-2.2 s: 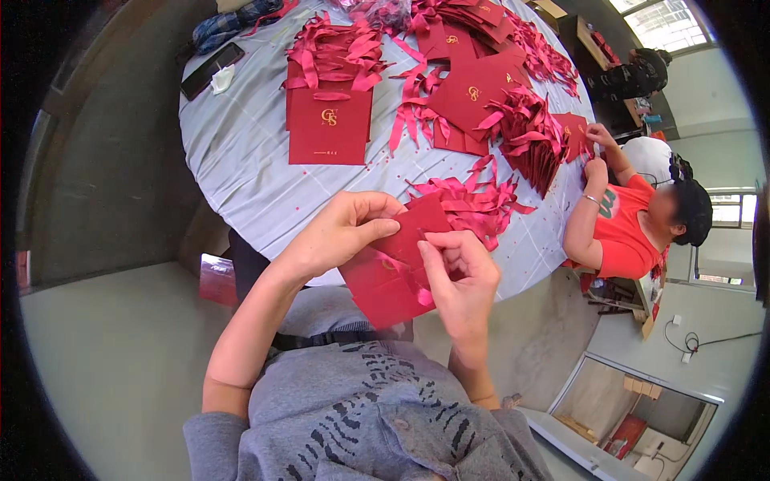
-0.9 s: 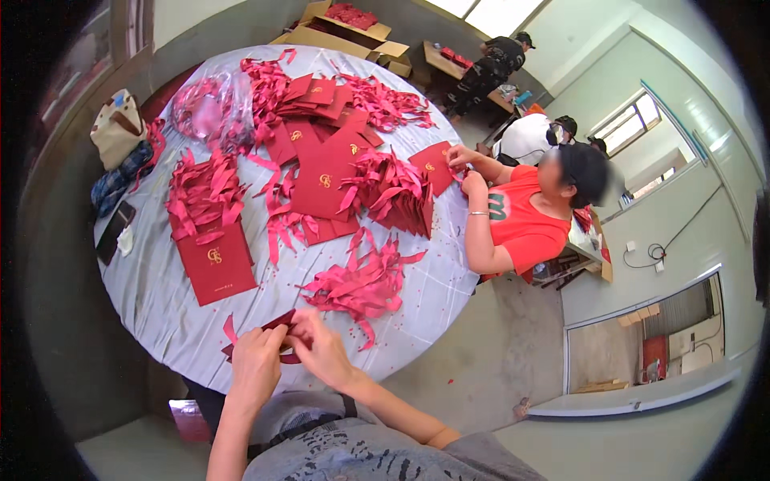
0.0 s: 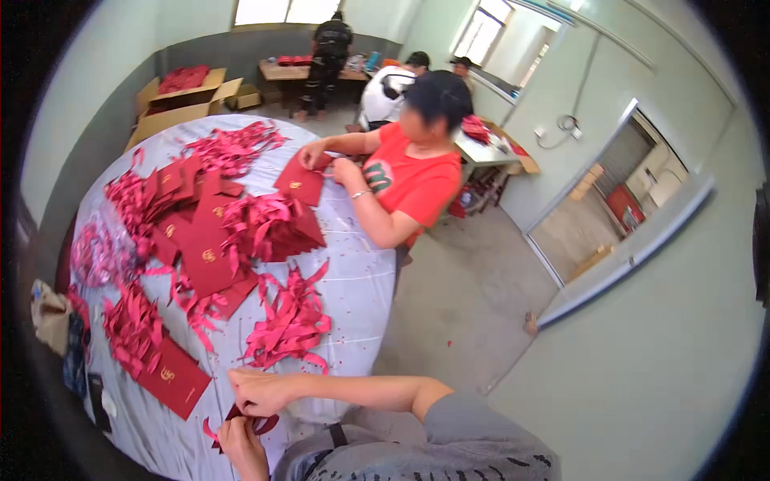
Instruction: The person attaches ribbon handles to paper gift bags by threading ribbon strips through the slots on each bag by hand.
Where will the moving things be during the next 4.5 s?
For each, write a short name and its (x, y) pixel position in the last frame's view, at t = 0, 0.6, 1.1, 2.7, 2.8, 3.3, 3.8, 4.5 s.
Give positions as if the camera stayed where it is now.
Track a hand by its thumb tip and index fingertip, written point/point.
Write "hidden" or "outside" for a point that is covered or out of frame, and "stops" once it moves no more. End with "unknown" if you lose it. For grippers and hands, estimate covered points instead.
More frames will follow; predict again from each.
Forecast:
red paper gift bag: (249, 422) (251, 416) (251, 421) (250, 408) (252, 408) (276, 424) (260, 432) (264, 439)
pink ribbon strip: (267, 424) (265, 419) (269, 416) (229, 385) (226, 386) (229, 379) (238, 411) (230, 390)
left hand: (247, 423)/(245, 422) (249, 423)/(244, 418) (250, 420)/(244, 414) (262, 415)/(254, 414) (261, 417)/(256, 422) (260, 413)/(254, 417) (221, 429)/(209, 418) (230, 425)/(233, 426)
right hand: (250, 413)/(252, 411) (245, 411)/(242, 404) (248, 405)/(248, 401) (243, 398)/(245, 401) (237, 401)/(241, 398) (235, 391)/(242, 397) (233, 385)/(241, 386) (236, 402)/(244, 402)

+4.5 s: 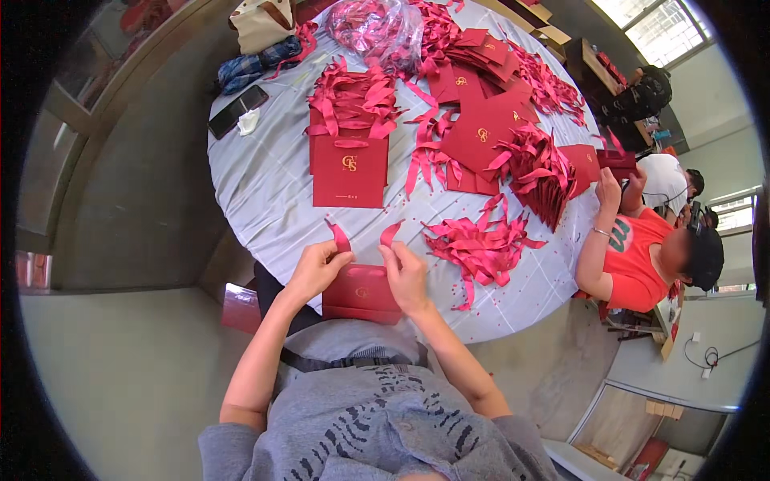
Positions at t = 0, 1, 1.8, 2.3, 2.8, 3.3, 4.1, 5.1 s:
red paper gift bag: (361, 293) (369, 290) (369, 290) (365, 289) (360, 291) (340, 259) (363, 259) (396, 259)
pink ribbon strip: (389, 234) (395, 222) (356, 236) (352, 231) (339, 234) (305, 221) (372, 212) (414, 218)
pink ribbon strip: hidden hidden hidden hidden (446, 243) (640, 285) (244, 456) (483, 352)
left hand: (349, 253)/(346, 255) (386, 302)/(395, 277) (382, 301)/(394, 273) (389, 263)/(392, 257) (391, 272)/(388, 262) (300, 236)/(311, 222) (346, 238)/(342, 232) (368, 250)/(370, 242)
right hand: (383, 248)/(388, 254) (347, 227)/(360, 219) (363, 214)/(374, 204) (510, 254)/(512, 243) (449, 243)/(453, 237) (677, 294)/(679, 286) (274, 455)/(253, 446) (502, 275)/(499, 266)

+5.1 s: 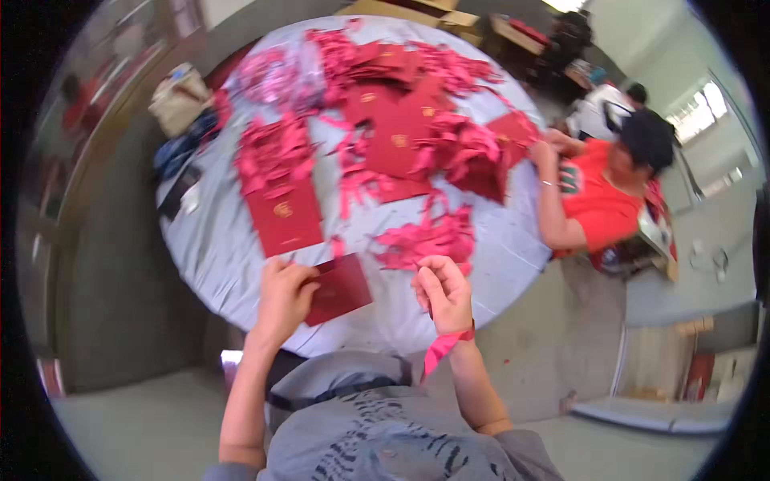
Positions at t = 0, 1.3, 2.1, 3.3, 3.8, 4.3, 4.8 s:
red paper gift bag: (334, 289) (320, 310) (346, 312) (355, 302) (360, 305) (362, 307) (341, 289)
pink ribbon strip: (337, 247) (295, 280) hidden (303, 282) (308, 282) (302, 280) (296, 278)
pink ribbon strip: (442, 346) (393, 336) (364, 305) (359, 316) (367, 311) (365, 313) (350, 313)
left hand: (307, 289)/(306, 282) (299, 306)/(298, 298) (306, 301)/(315, 292) (314, 309)/(325, 295) (319, 313)/(327, 295) (322, 314)/(330, 296) (321, 306)/(321, 294)
right hand: (430, 268)/(425, 260) (344, 302)/(344, 297) (347, 303)/(348, 294) (338, 312)/(344, 307) (343, 306)/(349, 303) (343, 309)/(349, 305) (335, 308)/(341, 304)

